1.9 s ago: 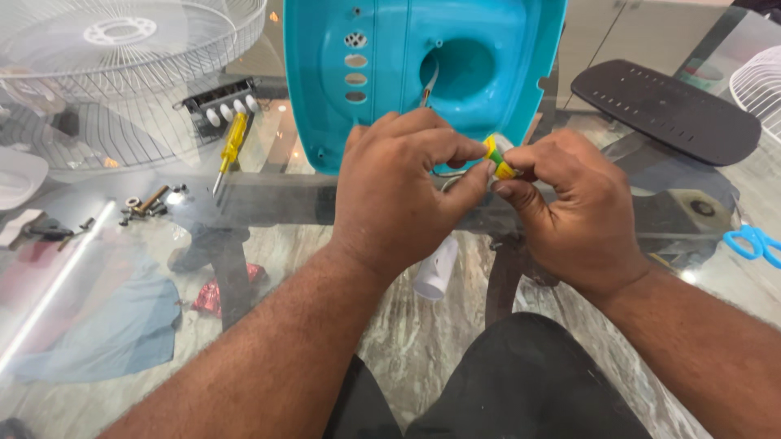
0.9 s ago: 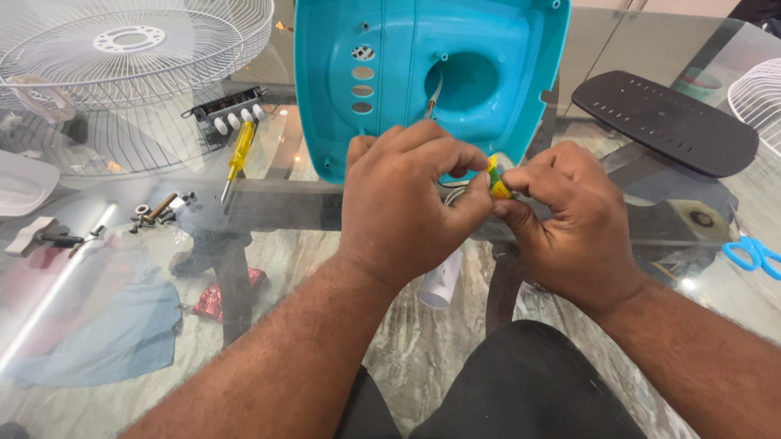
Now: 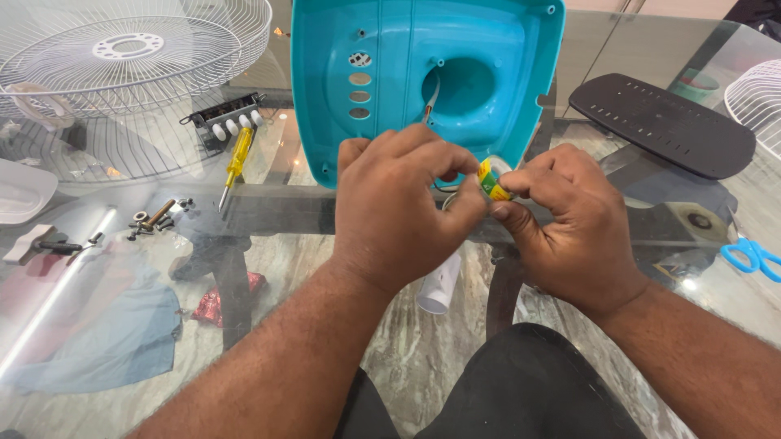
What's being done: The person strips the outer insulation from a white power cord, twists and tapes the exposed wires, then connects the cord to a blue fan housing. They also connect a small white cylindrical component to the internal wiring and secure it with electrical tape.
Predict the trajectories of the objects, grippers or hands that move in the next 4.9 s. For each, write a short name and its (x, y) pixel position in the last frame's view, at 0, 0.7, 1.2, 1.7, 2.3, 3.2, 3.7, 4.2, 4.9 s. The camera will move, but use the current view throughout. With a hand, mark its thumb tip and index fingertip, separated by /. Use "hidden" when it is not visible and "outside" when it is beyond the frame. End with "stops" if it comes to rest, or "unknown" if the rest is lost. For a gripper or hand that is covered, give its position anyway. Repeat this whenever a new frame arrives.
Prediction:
left hand: (468, 180)/(461, 175) (476, 185)/(458, 183) (475, 183)/(466, 183) (468, 182)/(453, 182) (471, 187)/(462, 179) (469, 185)/(449, 189) (454, 177)/(440, 179) (488, 194)/(483, 160) (501, 198)/(495, 175)
right hand: (485, 209)/(498, 185) (477, 212)/(495, 192) (479, 215)/(492, 191) (474, 220)/(491, 197) (478, 213)/(486, 188) (474, 213)/(486, 191) (476, 215)/(488, 192) (518, 179)/(513, 174) (521, 190)/(507, 165)

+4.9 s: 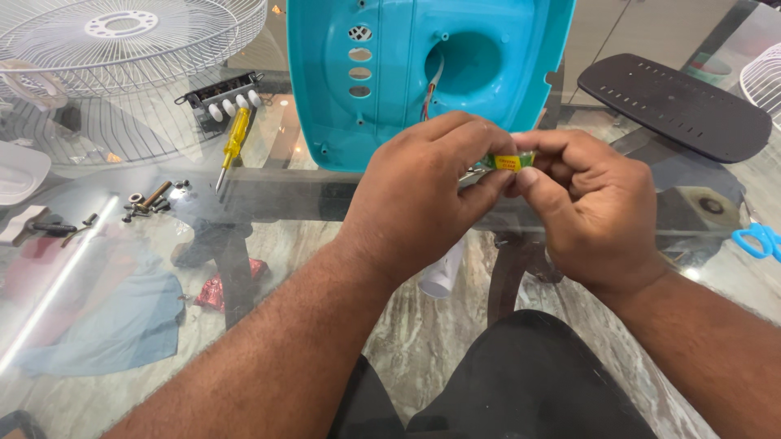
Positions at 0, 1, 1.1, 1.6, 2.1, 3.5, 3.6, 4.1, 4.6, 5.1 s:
small electrical tape roll with yellow-green wrapper: (508, 161) (498, 153) (498, 157) (508, 166) (504, 153) (514, 131) (512, 134) (478, 153) (472, 161) (477, 154)
left hand: (509, 180)/(504, 154) (501, 182)/(494, 162) (500, 183)/(493, 166) (502, 181)/(490, 180) (512, 183)/(492, 162) (512, 155)/(506, 119) (502, 146)/(500, 121) (465, 158)/(454, 167) (454, 162)/(440, 172) (452, 157)/(447, 141)
right hand: (530, 171)/(516, 145) (516, 172)/(520, 160) (515, 172)/(520, 166) (521, 171)/(528, 178) (523, 166)/(524, 161) (505, 174)/(515, 138) (508, 165)/(511, 129) (485, 169)/(481, 146) (473, 177)/(467, 156) (486, 170)/(480, 153)

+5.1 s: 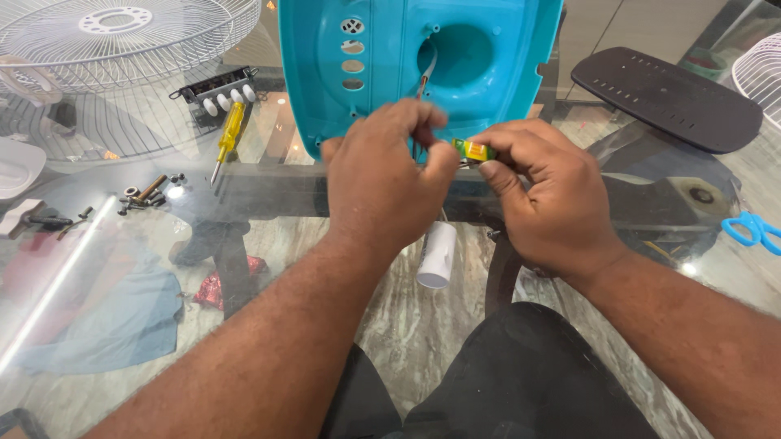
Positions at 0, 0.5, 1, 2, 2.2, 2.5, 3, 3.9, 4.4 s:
small electrical tape roll with yellow-green wrapper: (473, 150) (477, 152) (479, 165) (484, 148) (475, 149) (466, 163) (468, 176) (478, 178) (490, 166)
left hand: (448, 153)/(443, 137) (465, 165)/(464, 144) (468, 164)/(475, 157) (479, 176)/(472, 154) (482, 176)/(466, 152) (481, 192)/(474, 132) (478, 202)/(481, 148) (488, 201)/(493, 158) (494, 191)/(503, 151)
right hand: (482, 166)/(476, 148) (492, 170)/(482, 150) (510, 171)/(484, 166) (500, 161)/(508, 129) (496, 156)/(496, 140) (495, 163)/(495, 152) (496, 174)/(499, 178) (509, 174)/(494, 158) (519, 161)/(507, 147)

